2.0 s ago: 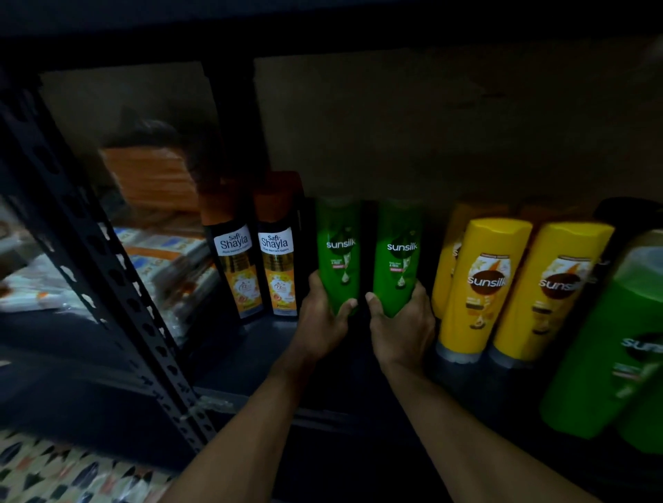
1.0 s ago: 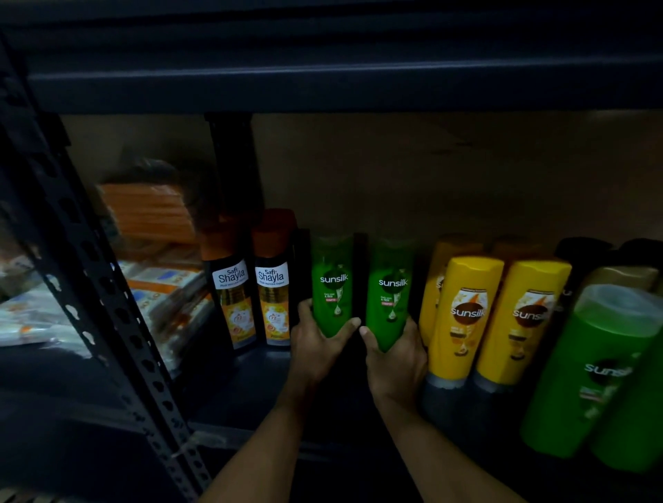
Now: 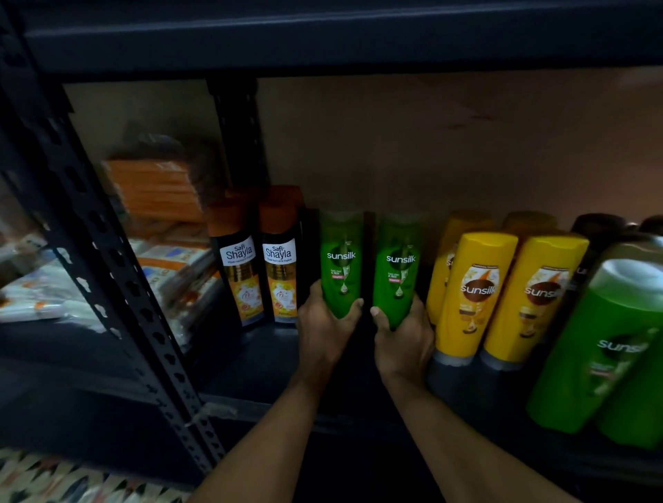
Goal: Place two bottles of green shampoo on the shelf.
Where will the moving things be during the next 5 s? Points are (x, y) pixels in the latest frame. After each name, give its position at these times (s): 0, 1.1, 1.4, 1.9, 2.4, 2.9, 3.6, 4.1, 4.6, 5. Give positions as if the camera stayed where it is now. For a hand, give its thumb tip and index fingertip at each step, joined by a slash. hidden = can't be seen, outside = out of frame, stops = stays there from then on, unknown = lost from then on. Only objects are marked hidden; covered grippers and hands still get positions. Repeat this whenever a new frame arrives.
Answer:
green Sunsilk shampoo bottle: (599, 347) (599, 347) (599, 347) (599, 347) (586, 343) (494, 342) (331, 303) (333, 297) (335, 291) (342, 285)
green Sunsilk shampoo bottle: (637, 399) (637, 399) (637, 399) (637, 399) outside (655, 378) (407, 304) (398, 293) stops
left hand: (361, 300)/(333, 282) (358, 309)/(334, 285) (350, 345)/(309, 304) (450, 415)/(415, 358) (604, 427)/(552, 363) (501, 414)/(477, 365) (332, 356)/(325, 319) (360, 350)/(316, 314) (359, 340)/(331, 313) (366, 336)/(342, 313)
right hand: (373, 308)/(406, 294) (375, 315)/(418, 296) (384, 346)/(416, 317) (536, 440)/(535, 407) (638, 431)/outside (562, 427)/(581, 389) (381, 348)/(402, 324) (378, 337)/(400, 314) (386, 341)/(410, 315) (387, 339)/(412, 314)

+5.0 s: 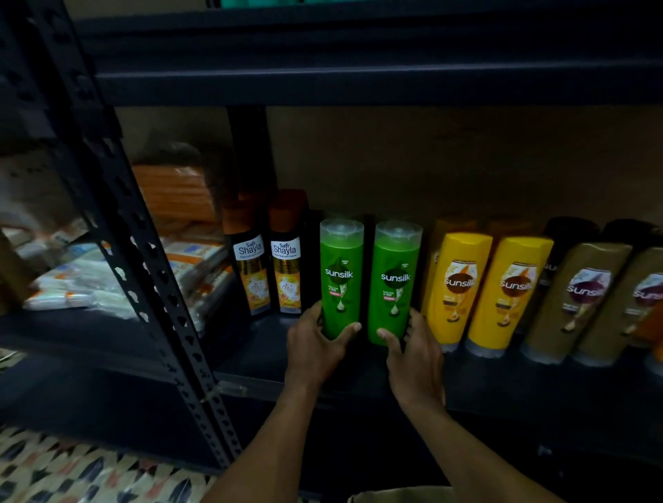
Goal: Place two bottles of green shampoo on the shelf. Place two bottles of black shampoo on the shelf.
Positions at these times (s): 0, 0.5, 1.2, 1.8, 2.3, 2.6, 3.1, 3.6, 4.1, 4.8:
left hand: (362, 324)/(340, 305) (359, 321)/(340, 304) (360, 318)/(336, 303) (362, 323)/(334, 299) (362, 324)/(337, 299) (362, 325)/(337, 303) (362, 324)/(336, 304) (305, 327)/(286, 299) (237, 231)/(216, 220) (257, 251)/(232, 240)
right hand: (381, 328)/(404, 307) (381, 330)/(404, 308) (380, 329)/(403, 307) (383, 331)/(404, 306) (383, 331)/(405, 306) (383, 331)/(407, 305) (382, 330)/(402, 308) (377, 379)/(375, 336) (269, 316)/(307, 278) (271, 301)/(302, 291)

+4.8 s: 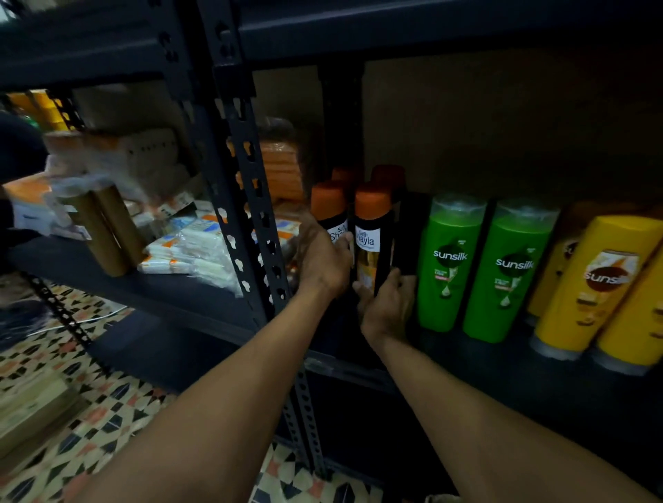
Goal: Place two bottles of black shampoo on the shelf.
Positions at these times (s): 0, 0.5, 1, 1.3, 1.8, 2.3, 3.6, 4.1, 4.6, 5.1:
black Safi Shayla bottle with orange cap: (331, 230) (354, 268) (514, 319) outside outside outside hidden hidden hidden hidden
black Safi Shayla bottle with orange cap: (372, 244) (408, 292) outside outside outside outside hidden hidden hidden hidden
black Safi Shayla bottle with orange cap: (347, 177) (347, 177) (347, 177) (347, 177) (347, 177) (347, 177) (348, 218) (344, 220) stops
black Safi Shayla bottle with orange cap: (388, 176) (388, 176) (388, 176) (388, 176) (388, 176) (388, 176) (386, 218) (390, 227) stops
left hand: (352, 228)/(326, 216) (374, 269)/(346, 255) (548, 346)/(501, 298) outside/(640, 320) outside outside/(617, 313) (356, 242)/(331, 233) (350, 246)/(327, 228) (362, 254)/(329, 230) (359, 256)/(340, 245)
right hand: (359, 283)/(389, 275) (398, 348)/(427, 322) (640, 406)/(660, 372) outside outside outside (368, 259)/(401, 248) (372, 266)/(405, 254) (364, 265)/(403, 254) (372, 271)/(405, 257)

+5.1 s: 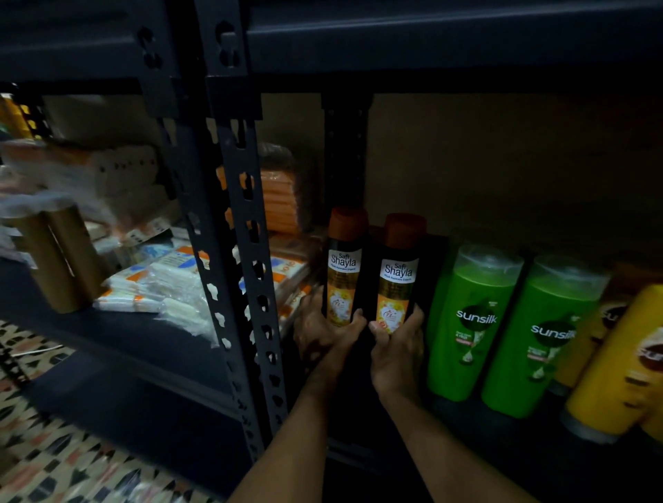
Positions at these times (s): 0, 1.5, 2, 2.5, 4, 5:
black Safi Shayla bottle with orange cap: hidden hidden hidden hidden outside (425, 368)
black Safi Shayla bottle with orange cap: hidden hidden hidden hidden outside (550, 405)
black Safi Shayla bottle with orange cap: (397, 277) hidden (398, 275) (409, 251) stops

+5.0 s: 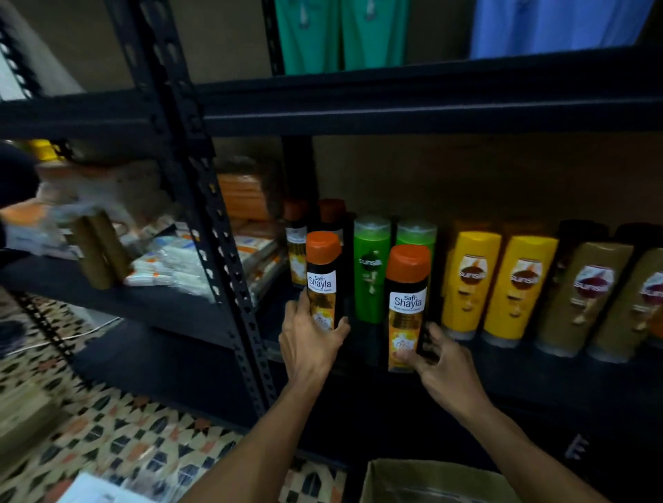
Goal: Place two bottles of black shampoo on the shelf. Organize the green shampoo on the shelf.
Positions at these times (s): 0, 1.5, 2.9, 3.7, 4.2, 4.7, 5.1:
black Safi Shayla bottle with orange cap: (324, 287) (279, 258) (283, 254) (283, 254) (286, 239) stops
black Safi Shayla bottle with orange cap: (406, 308) (317, 261) (320, 259) (320, 259) (325, 231) stops
left hand: (347, 318)/(314, 296) (301, 293)/(269, 279) (301, 290)/(269, 275) (302, 289)/(271, 275) (294, 314)/(268, 290) (359, 253)/(364, 231) outside
right hand: (397, 352)/(408, 322) (323, 298)/(337, 285) (327, 296)/(339, 281) (326, 295)/(338, 281) (321, 311)/(347, 289) (429, 252)/(415, 212) outside

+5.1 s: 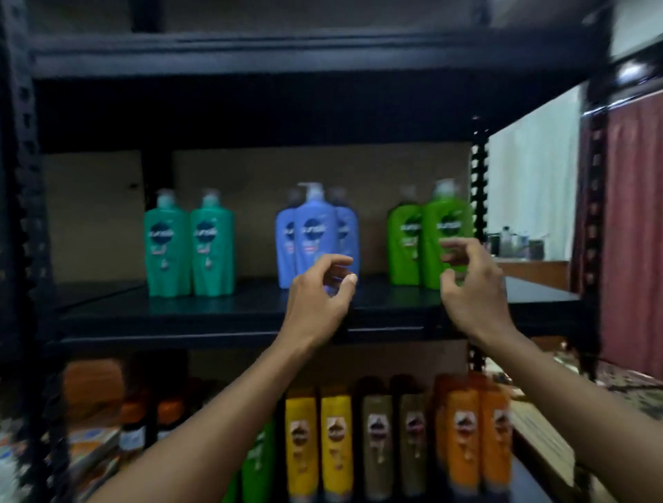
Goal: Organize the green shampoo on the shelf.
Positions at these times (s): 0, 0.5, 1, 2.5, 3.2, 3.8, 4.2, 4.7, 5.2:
large green Sunsilk pump bottle: (448, 233) (436, 238) (426, 237) (316, 249) stops
large green Sunsilk pump bottle: hidden (475, 236) (475, 236) (454, 240) (461, 239) (453, 240) stops
left hand: (352, 277)/(352, 265) (471, 245)/(416, 230) (474, 251)/(418, 243) (430, 260)/(387, 247) (431, 272)/(399, 253) (432, 267)/(398, 252) (433, 267)/(402, 255) (426, 271)/(403, 262) (428, 262)/(385, 246)
right hand: (446, 272)/(442, 246) (486, 273)/(502, 250) (486, 276)/(484, 254) (443, 258)/(454, 249) (447, 265)/(458, 251) (445, 268)/(464, 248) stops

